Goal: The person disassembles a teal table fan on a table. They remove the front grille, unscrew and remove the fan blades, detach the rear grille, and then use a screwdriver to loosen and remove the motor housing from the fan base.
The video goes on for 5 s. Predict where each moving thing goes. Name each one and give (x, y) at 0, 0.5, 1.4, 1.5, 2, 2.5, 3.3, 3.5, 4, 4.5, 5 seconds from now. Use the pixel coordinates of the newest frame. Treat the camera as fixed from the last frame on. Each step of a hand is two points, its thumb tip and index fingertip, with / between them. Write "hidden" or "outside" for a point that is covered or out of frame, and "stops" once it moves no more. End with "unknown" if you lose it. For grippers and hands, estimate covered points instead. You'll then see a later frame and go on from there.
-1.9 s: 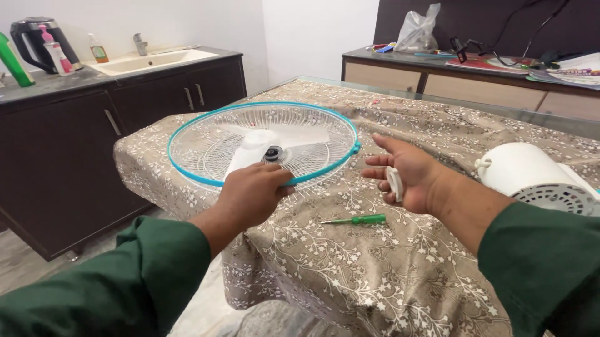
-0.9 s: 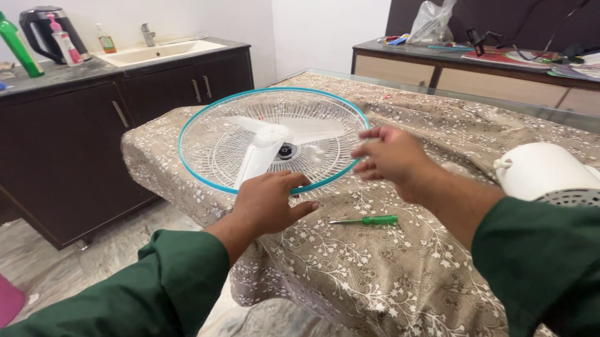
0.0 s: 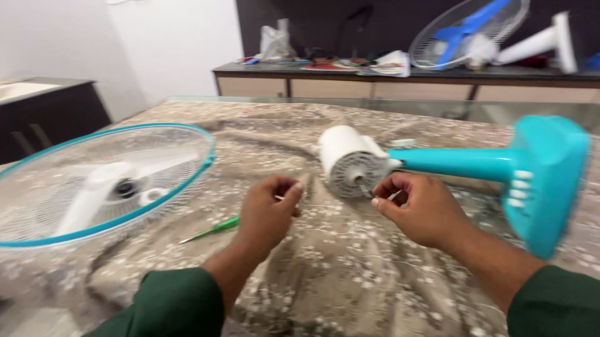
teal fan base with white motor: (459, 164) (464, 161) (486, 154) (499, 153) (486, 145) (483, 147) (484, 143) (483, 144) (490, 141) stops
left hand: (301, 187)/(298, 189) (365, 183)/(373, 189) (364, 153)/(346, 156) (386, 151)/(372, 144) (401, 170)/(389, 154) (401, 171)/(388, 154) stops
right hand: (373, 202)/(379, 196) (504, 212)/(597, 164) (470, 179)/(480, 159) (443, 172)/(449, 150) (403, 160)/(410, 149) (403, 156)/(413, 155) (403, 153)/(407, 150) (406, 151)/(402, 141) (420, 140)/(416, 139) (426, 145)/(418, 147) (413, 148)/(408, 146)

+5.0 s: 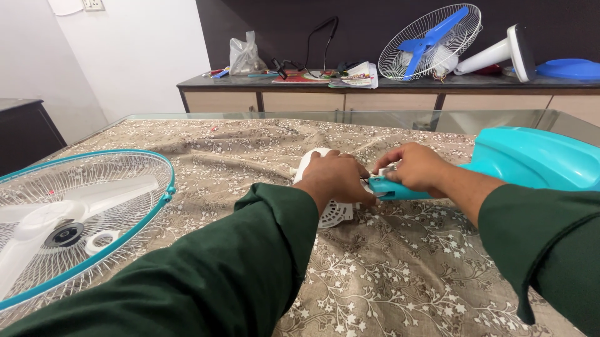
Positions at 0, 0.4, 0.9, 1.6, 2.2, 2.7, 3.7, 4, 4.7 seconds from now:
teal fan base with white motor: (464, 170) (461, 171) (463, 171) (462, 173) (460, 175) (458, 178) (474, 173) (455, 192) (455, 192)
bolt with white wing knob: (384, 171) (385, 170) (394, 169) (386, 170) (384, 172) (387, 172) (398, 153) (398, 189) (292, 263)
left hand: (374, 208)/(363, 180) (373, 208)/(362, 179) (373, 209)/(364, 182) (375, 209)/(364, 183) (372, 209)/(363, 182) (373, 210)/(363, 180) (373, 207)/(366, 174) (372, 190)/(371, 160) (277, 267)/(280, 262)
right hand: (388, 173)/(383, 169) (379, 175)/(384, 167) (395, 170)/(383, 173) (385, 176)/(373, 168) (376, 185)/(379, 162) (373, 187)/(383, 174) (393, 163)/(395, 154) (391, 189)/(391, 187) (298, 265)/(303, 252)

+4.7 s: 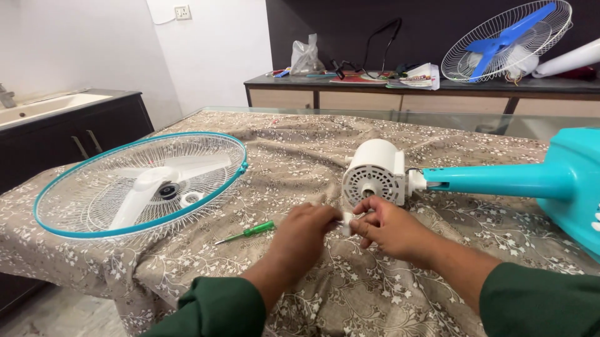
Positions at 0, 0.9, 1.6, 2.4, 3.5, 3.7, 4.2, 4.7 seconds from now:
green screwdriver: (247, 232) (268, 223) (401, 275) (502, 255) (510, 228) (482, 232) (452, 223) (411, 222)
teal fan base with white motor: (497, 180) (497, 180) (497, 180) (497, 180) (516, 179) (511, 178) (508, 176) (503, 182)
bolt with white wing knob: (348, 221) (266, 210) stops
left hand: (336, 222)/(338, 219) (276, 223)/(269, 218) (384, 247)/(398, 252) (390, 260)/(377, 231) (404, 216)/(404, 227) (393, 219)/(390, 229) (374, 206)/(374, 215) (382, 200)/(381, 213)
right hand: (352, 225)/(356, 217) (381, 267)/(377, 255) (400, 222)/(379, 252) (486, 223)/(480, 240) (504, 217)/(487, 213) (475, 217)/(461, 218) (455, 214)/(434, 217) (411, 212)/(408, 217)

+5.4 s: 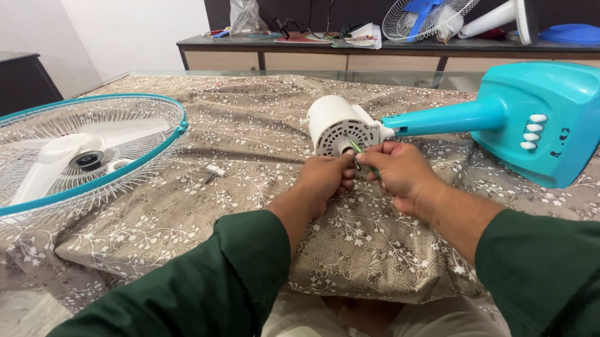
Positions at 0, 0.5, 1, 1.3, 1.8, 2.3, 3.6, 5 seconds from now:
green screwdriver: (364, 157) (353, 149) (361, 157) (355, 149) (353, 148) (363, 154) (357, 157) (355, 159)
teal fan base with white motor: (452, 119) (441, 119) stops
left hand: (351, 152)/(351, 169) (355, 155)/(357, 172) (354, 156)/(361, 168) (354, 157)/(362, 169) (355, 154)/(363, 170) (356, 156)/(365, 169) (350, 139)/(341, 154) (338, 143)/(343, 111)
right hand: (360, 155)/(366, 157) (355, 152)/(361, 156) (355, 145)/(361, 162) (355, 145)/(358, 155) (353, 145)/(365, 158) (360, 143)/(363, 156) (356, 144)/(355, 153) (359, 151)/(349, 164)

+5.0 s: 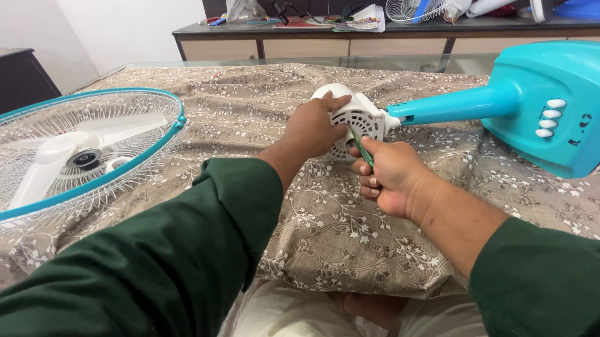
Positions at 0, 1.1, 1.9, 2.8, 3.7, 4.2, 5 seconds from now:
green screwdriver: (362, 149) (369, 137) (366, 134) (347, 176) (345, 175) (345, 169) (352, 170)
left hand: (344, 132)/(349, 97) (340, 135)/(350, 99) (343, 139)/(350, 98) (326, 146)/(313, 140) (326, 145)/(313, 140) (326, 146)/(314, 140) (323, 155)/(340, 95)
right hand: (366, 140)/(356, 155) (365, 141)/(376, 145) (368, 138)/(366, 132) (350, 169)/(340, 175) (341, 166)/(342, 171) (343, 164)/(343, 167) (352, 161)/(344, 168)

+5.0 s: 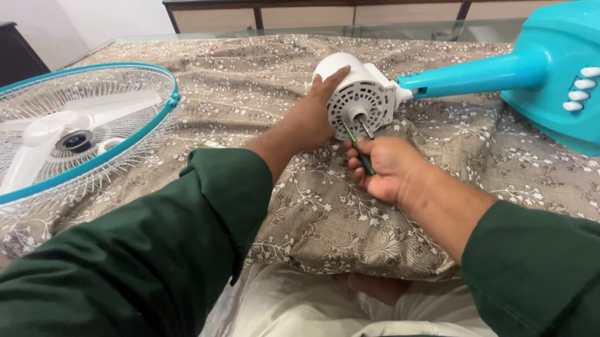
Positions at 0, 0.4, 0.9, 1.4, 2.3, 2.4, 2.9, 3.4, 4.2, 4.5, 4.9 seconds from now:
green screwdriver: (359, 150) (351, 135) (350, 133) (347, 131) (346, 149) (350, 148) (349, 141) stops
left hand: (328, 134)/(347, 67) (327, 130)/(347, 66) (331, 130)/(344, 64) (355, 125)/(349, 141) (344, 116)/(344, 130) (348, 116)/(342, 132) (343, 113)/(353, 128) (339, 122)/(348, 131) (341, 124)/(353, 131) (352, 126)/(350, 139) (346, 122)/(348, 136)
right hand: (359, 140)/(350, 148) (352, 141)/(352, 141) (351, 148)/(373, 132) (349, 145)/(354, 139) (350, 146)/(342, 149) (348, 145)/(342, 146) (358, 141)/(348, 140) (357, 136)/(343, 146) (364, 141)/(353, 145) (352, 137)/(345, 151) (355, 140)/(347, 144)

